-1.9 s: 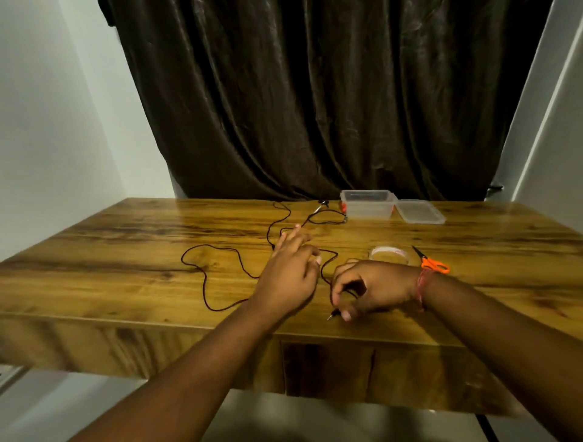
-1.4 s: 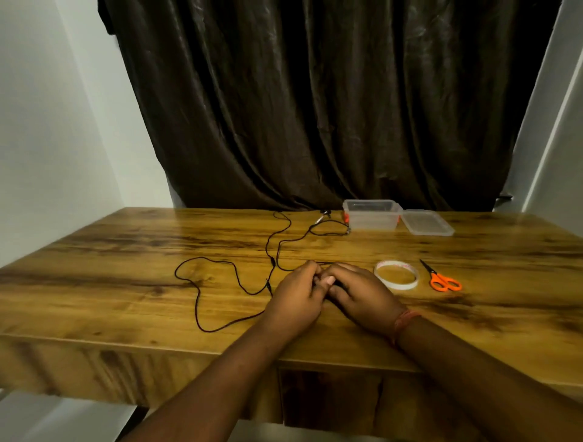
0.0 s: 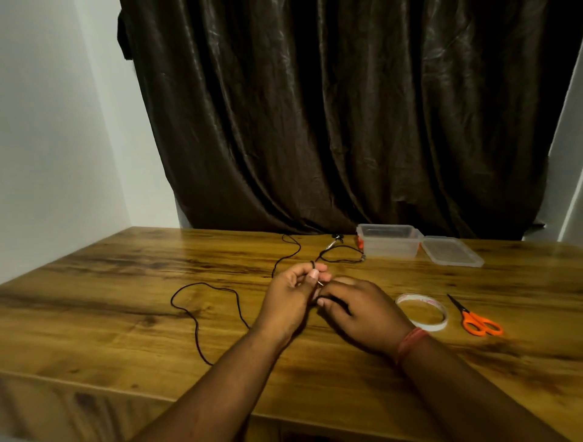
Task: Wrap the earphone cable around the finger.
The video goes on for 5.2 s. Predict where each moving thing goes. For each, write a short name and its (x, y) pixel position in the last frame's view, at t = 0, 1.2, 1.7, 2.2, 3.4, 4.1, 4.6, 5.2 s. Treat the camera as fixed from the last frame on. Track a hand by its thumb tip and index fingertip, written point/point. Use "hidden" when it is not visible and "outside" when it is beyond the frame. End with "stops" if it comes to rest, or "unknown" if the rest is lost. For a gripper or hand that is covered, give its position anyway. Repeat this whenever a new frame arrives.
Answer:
black wired earphones: (317, 272) (309, 273) (325, 295) (308, 272) (307, 272) (324, 291) (307, 276) (325, 296)
left hand: (315, 272)/(328, 270) (302, 260)/(313, 252) (324, 284)/(340, 293) (301, 260)/(314, 252) (298, 262)/(312, 252) (322, 279)/(339, 281) (302, 267)/(317, 261) (326, 286)/(339, 291)
right hand: (320, 299)/(313, 297) (316, 296)/(316, 301) (337, 277)/(330, 277) (311, 310)/(322, 315) (315, 310)/(323, 313) (338, 278)/(333, 288) (316, 310)/(321, 311) (337, 275)/(333, 276)

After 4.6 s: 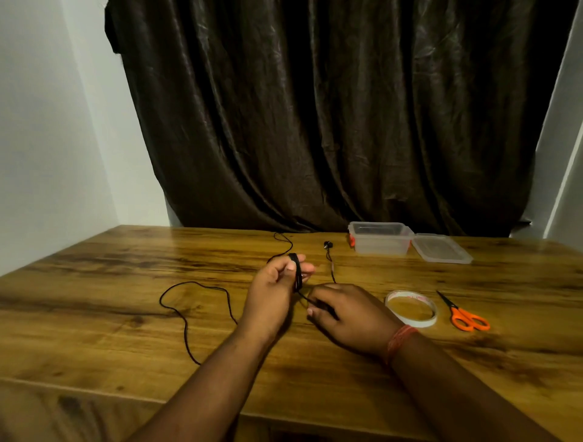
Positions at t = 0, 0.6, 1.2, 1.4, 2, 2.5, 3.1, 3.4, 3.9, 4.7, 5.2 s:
black wired earphones: (298, 273) (315, 293) (306, 273) (300, 268) (319, 283) (309, 278) (306, 279) (313, 294) (312, 304) (314, 300) (319, 296)
left hand: (293, 264)/(308, 258) (317, 283)/(329, 288) (301, 263)/(312, 254) (294, 260)/(304, 251) (316, 277)/(325, 294) (305, 267)/(319, 263) (305, 269)/(319, 271) (314, 287)/(323, 295) (314, 285)/(328, 292) (311, 273)/(309, 277) (317, 277)/(319, 275)
right hand: (307, 307)/(311, 308) (328, 272)/(323, 273) (309, 300)/(309, 297) (306, 307)/(312, 308) (327, 281)/(321, 280) (320, 291)/(311, 290) (309, 299)/(306, 298) (319, 291)/(318, 288) (319, 284)/(317, 284) (315, 285)/(315, 279) (325, 276)/(324, 276)

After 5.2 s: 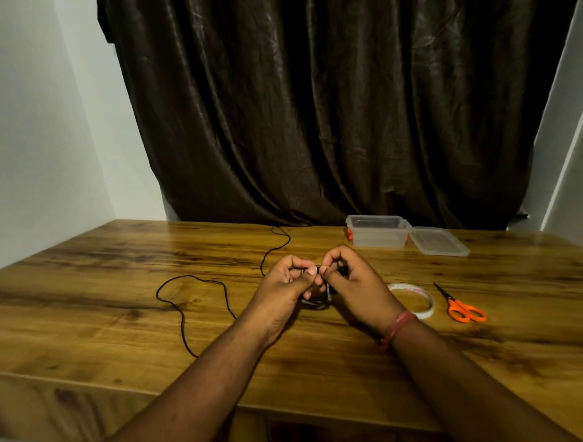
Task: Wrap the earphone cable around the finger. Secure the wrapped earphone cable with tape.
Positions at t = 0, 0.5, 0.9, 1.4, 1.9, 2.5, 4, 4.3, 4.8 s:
black wired earphones: (317, 288) (317, 286) (316, 287) (319, 285) (321, 280) (321, 277) (304, 270) (299, 277) (299, 273)
roll of clear tape: (410, 301) (410, 301) (410, 301) (410, 301) (410, 301) (410, 301) (340, 281) (328, 271) (327, 272)
left hand: (315, 270)/(316, 267) (311, 267)/(312, 267) (307, 273)/(312, 271) (311, 271)/(318, 267) (310, 272)/(314, 263) (310, 269)/(313, 258) (299, 267)/(304, 258) (319, 278)/(313, 263) (313, 271)/(313, 270)
right hand: (323, 268)/(322, 268) (322, 264)/(322, 264) (323, 266)/(323, 267) (324, 264)/(323, 263) (328, 261)/(328, 261) (330, 258)/(330, 259) (342, 281)/(331, 278) (328, 279)/(318, 270) (327, 280)/(317, 272)

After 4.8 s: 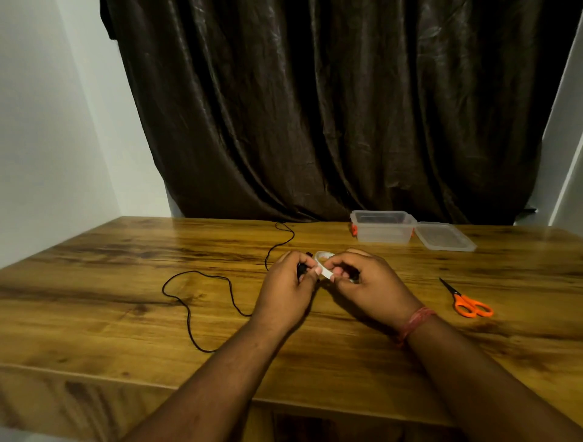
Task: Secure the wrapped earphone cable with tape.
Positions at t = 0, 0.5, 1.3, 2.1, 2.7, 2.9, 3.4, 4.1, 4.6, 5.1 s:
roll of clear tape: (331, 267) (335, 270) (350, 277) (356, 278) (352, 281) (347, 280) (337, 277) (351, 287) (349, 284) (350, 283)
orange-handled scissors: (466, 302) (466, 302) (466, 302) (466, 302) (466, 302) (466, 302) (466, 302) (457, 303) (436, 320) (325, 294)
left hand: (317, 266)/(317, 265) (323, 273)/(318, 268) (301, 264)/(302, 257) (300, 263)/(300, 256) (299, 258)/(301, 251) (300, 260)/(304, 252) (305, 260)/(307, 255) (302, 266)/(304, 257) (297, 266)/(300, 257) (300, 267)/(299, 258)
right hand: (331, 275)/(321, 267) (337, 274)/(329, 272) (355, 256)/(345, 266) (361, 254)/(354, 262) (344, 244)/(344, 273) (339, 254)/(343, 275) (330, 266)/(335, 279) (466, 315)/(472, 310) (435, 320)/(437, 314) (321, 288)/(307, 323)

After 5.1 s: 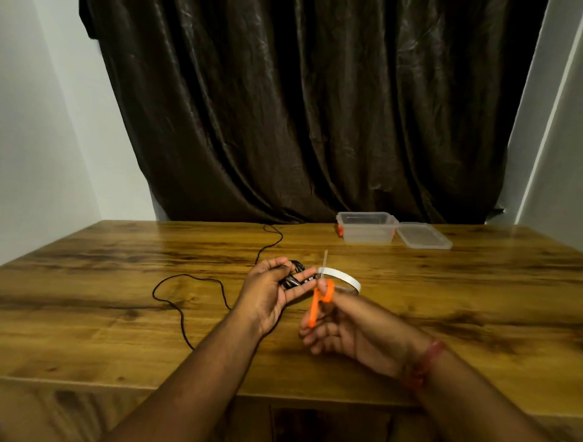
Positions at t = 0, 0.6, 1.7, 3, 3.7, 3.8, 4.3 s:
black wired earphones: (294, 274) (295, 274) (293, 273) (303, 275) (308, 278) (312, 281) (319, 287)
roll of clear tape: (340, 281) (340, 283) (337, 307) (382, 297) (399, 296) stops
orange-handled scissors: (321, 291) (312, 288) (395, 315) hidden hidden (448, 305) (448, 305)
left hand: (292, 267)/(290, 259) (295, 267)/(293, 257) (293, 269)/(293, 259) (297, 270)/(298, 261) (302, 270)/(304, 263) (305, 271)/(307, 265) (316, 274)/(316, 268)
right hand: (315, 286)/(302, 320) (311, 279)/(293, 316) (400, 322)/(417, 337) (386, 300)/(377, 297) (379, 283)/(377, 271) (337, 272)/(333, 262) (325, 281)/(324, 271)

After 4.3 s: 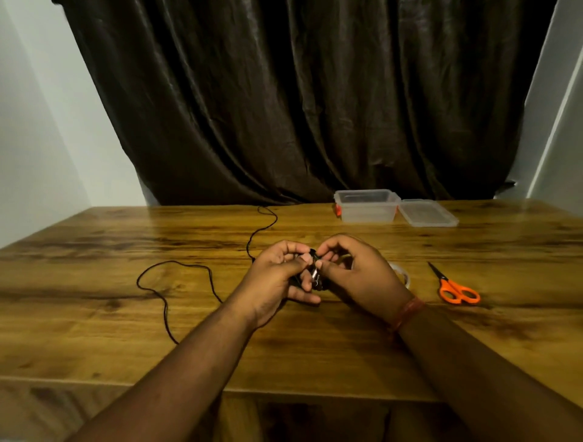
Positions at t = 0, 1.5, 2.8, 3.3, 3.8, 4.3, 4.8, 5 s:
black wired earphones: (312, 272) (313, 278) (319, 280) (320, 280) (322, 281) (318, 277) (312, 267) (315, 266)
left hand: (309, 258)/(309, 251) (311, 262)/(314, 259) (313, 263)/(314, 260) (313, 263)/(310, 261) (316, 264)/(314, 264) (313, 263)/(312, 265) (309, 254)/(310, 258) (312, 254)/(312, 256)
right hand: (318, 265)/(316, 254) (328, 260)/(324, 261) (329, 251)/(326, 254) (332, 256)/(321, 254) (331, 261)/(319, 258) (325, 262)/(316, 260) (314, 268)/(309, 254) (315, 268)/(313, 254)

